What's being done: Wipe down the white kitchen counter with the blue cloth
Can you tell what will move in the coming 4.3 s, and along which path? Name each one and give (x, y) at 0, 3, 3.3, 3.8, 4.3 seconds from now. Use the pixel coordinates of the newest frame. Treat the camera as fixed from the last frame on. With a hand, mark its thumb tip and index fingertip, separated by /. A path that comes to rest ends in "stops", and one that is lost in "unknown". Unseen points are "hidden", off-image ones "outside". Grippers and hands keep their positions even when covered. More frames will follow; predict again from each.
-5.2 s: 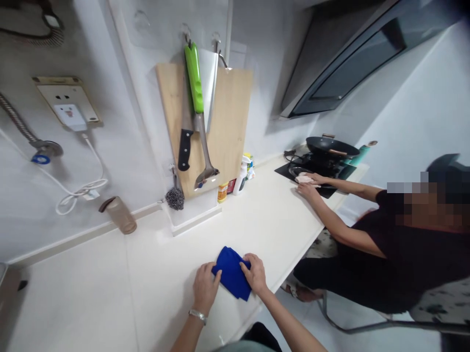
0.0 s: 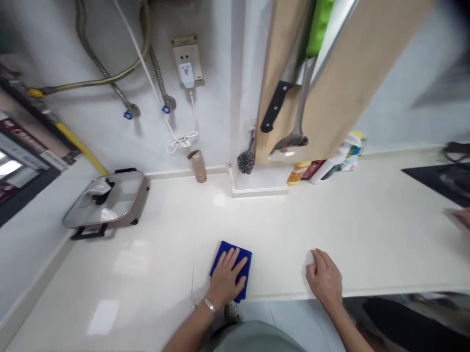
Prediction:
blue cloth: (232, 271) (191, 217) (204, 235) (266, 258) (219, 257)
left hand: (243, 279)/(248, 259) (200, 216)/(196, 205) (214, 235)/(211, 220) (280, 266)/(278, 243) (227, 261)/(229, 244)

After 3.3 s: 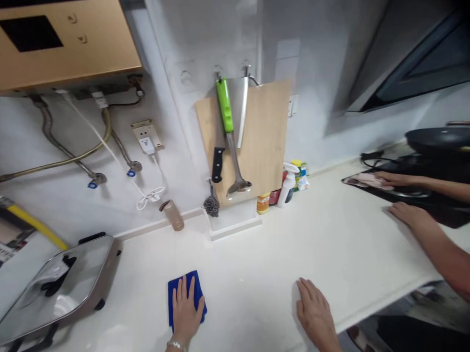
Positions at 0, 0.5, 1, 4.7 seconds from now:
blue cloth: (187, 300) (257, 312) (207, 328) (200, 250)
left hand: (199, 297)/(193, 278) (274, 318)/(264, 288) (217, 331)/(215, 305) (208, 247)/(205, 235)

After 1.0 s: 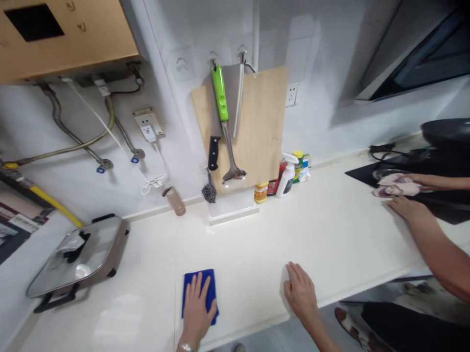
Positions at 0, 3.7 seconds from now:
blue cloth: (200, 296) (197, 233)
left hand: (209, 299)/(208, 279) (206, 231)/(203, 220)

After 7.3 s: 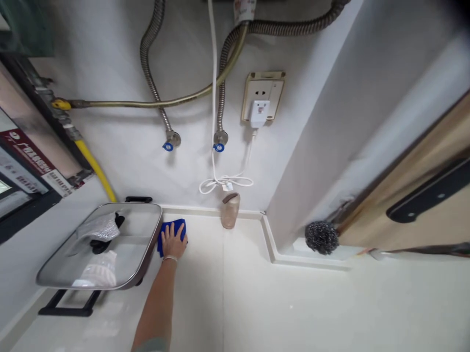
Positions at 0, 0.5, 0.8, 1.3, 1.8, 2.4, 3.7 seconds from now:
blue cloth: (172, 238) (173, 225) (183, 237) (258, 300) outside outside (172, 259)
left hand: (186, 236)/(183, 225) (186, 225)/(182, 215) (196, 239)/(193, 227) (275, 315)/(274, 286) outside/(334, 351) outside outside

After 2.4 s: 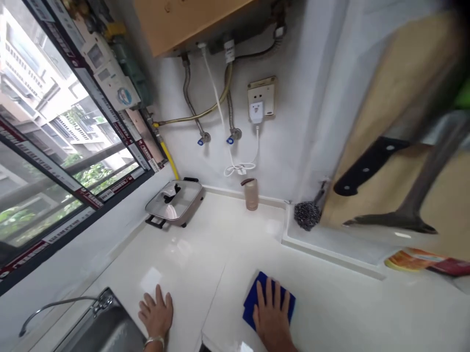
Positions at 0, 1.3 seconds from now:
blue cloth: (269, 304) (205, 219)
left hand: (165, 296)/(156, 288) (157, 290)/(149, 283)
right hand: (258, 308)/(259, 283) (197, 222)/(199, 212)

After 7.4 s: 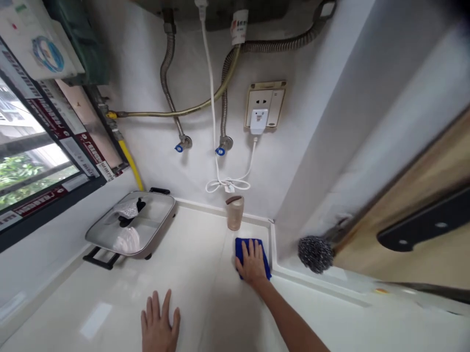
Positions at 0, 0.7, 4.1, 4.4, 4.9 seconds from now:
blue cloth: (253, 259) (253, 261) outside outside outside
left hand: (174, 311)/(168, 292) (174, 311)/(168, 292) (182, 309)/(173, 291) outside/(179, 325) outside
right hand: (235, 259)/(243, 242) (237, 260)/(246, 244) outside outside outside

